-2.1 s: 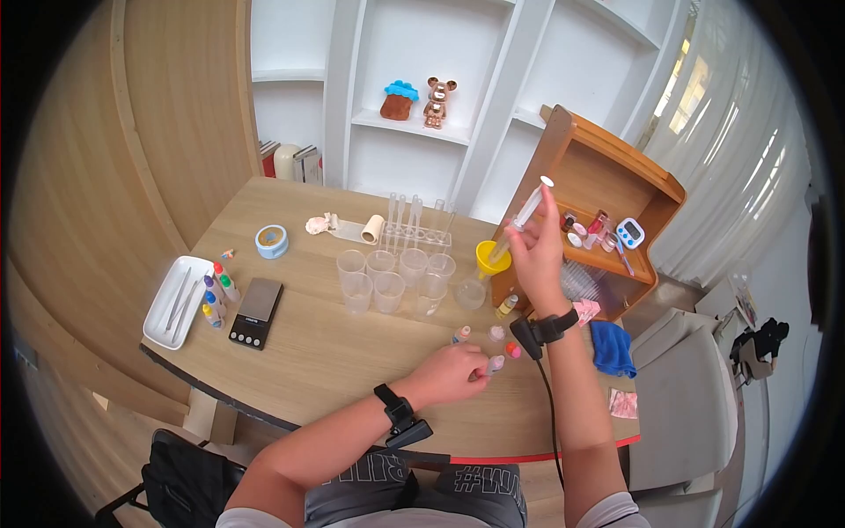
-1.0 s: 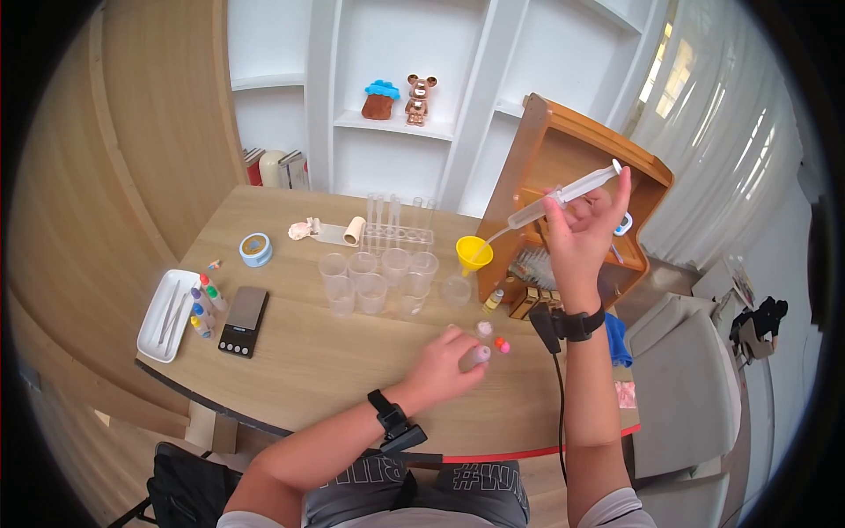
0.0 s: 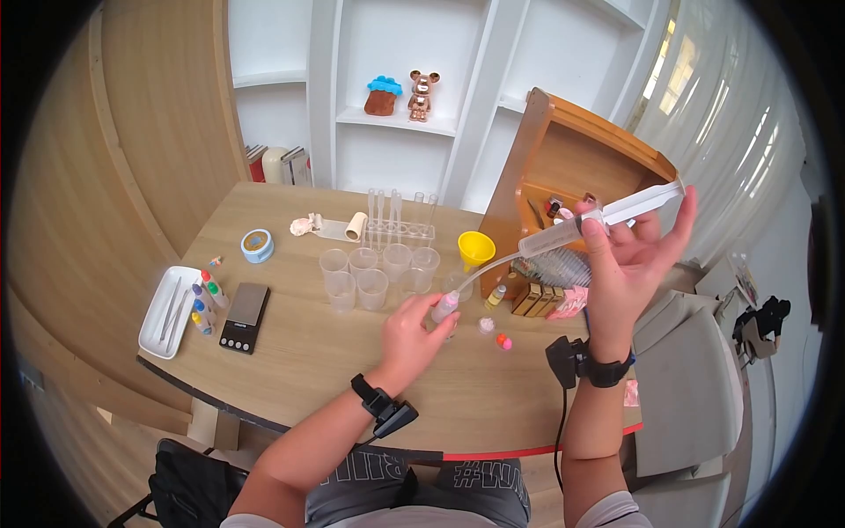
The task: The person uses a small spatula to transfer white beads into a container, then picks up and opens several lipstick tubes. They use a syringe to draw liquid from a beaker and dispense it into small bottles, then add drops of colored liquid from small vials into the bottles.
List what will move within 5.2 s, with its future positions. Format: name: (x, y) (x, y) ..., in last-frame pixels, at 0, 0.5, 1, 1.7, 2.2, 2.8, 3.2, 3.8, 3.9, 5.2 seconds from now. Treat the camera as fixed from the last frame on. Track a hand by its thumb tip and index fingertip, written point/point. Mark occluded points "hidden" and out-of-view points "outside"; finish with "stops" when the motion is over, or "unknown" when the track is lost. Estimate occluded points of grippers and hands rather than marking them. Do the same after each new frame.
clear plastic syringe with tube: (589, 222) (565, 231) (547, 237) (529, 239) (517, 238) (512, 237) (514, 236) (564, 195) (559, 186) (463, 219)
right hand: (591, 222)/(679, 187) (565, 232)/(647, 188) (551, 236)/(606, 190) (539, 232)/(570, 203) (529, 228)/(550, 213) (522, 226)/(541, 217) (526, 224)/(546, 214) (584, 178)/(602, 168) (577, 170)/(594, 159) (498, 244)/(509, 217)

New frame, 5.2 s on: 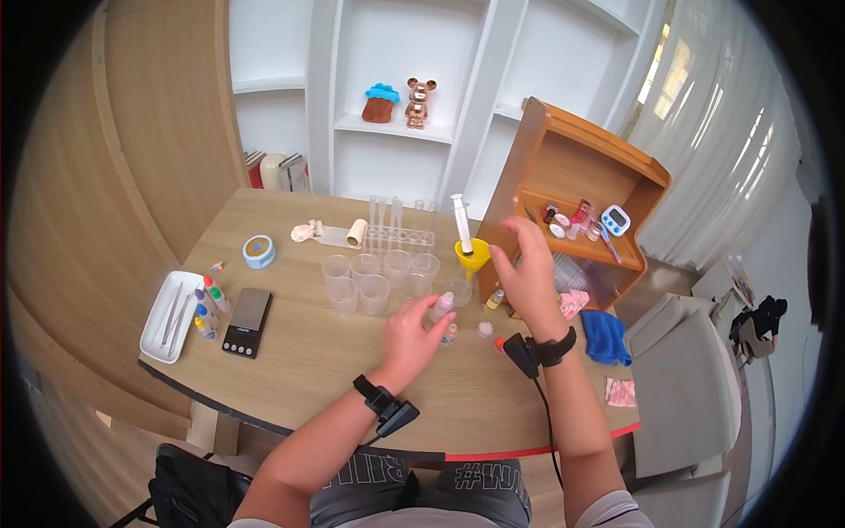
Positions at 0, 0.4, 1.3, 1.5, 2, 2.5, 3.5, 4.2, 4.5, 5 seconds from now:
small pale pink dropper bottle: (440, 308) (440, 306) (460, 326) (460, 328) (452, 317) (457, 323) (483, 360) (477, 350) stops
small bright pink cap: (505, 348) (505, 348) (531, 329) (486, 319) (472, 337) (481, 330) (494, 351) (489, 342) stops
left hand: (450, 315)/(438, 297) (451, 316)/(438, 299) (467, 336)/(461, 316) (468, 340)/(463, 317) (461, 328)/(450, 307) (466, 334)/(458, 312) (485, 373)/(486, 354) (483, 363)/(483, 344) stops
right hand: (497, 249)/(507, 224) (506, 295)/(514, 291) (513, 337)/(519, 336) (505, 335)/(507, 335) (493, 335)/(496, 330) (482, 333)/(483, 331) (496, 359)/(493, 350) (488, 346)/(482, 323) (487, 346)/(486, 333) (486, 344)/(482, 326)

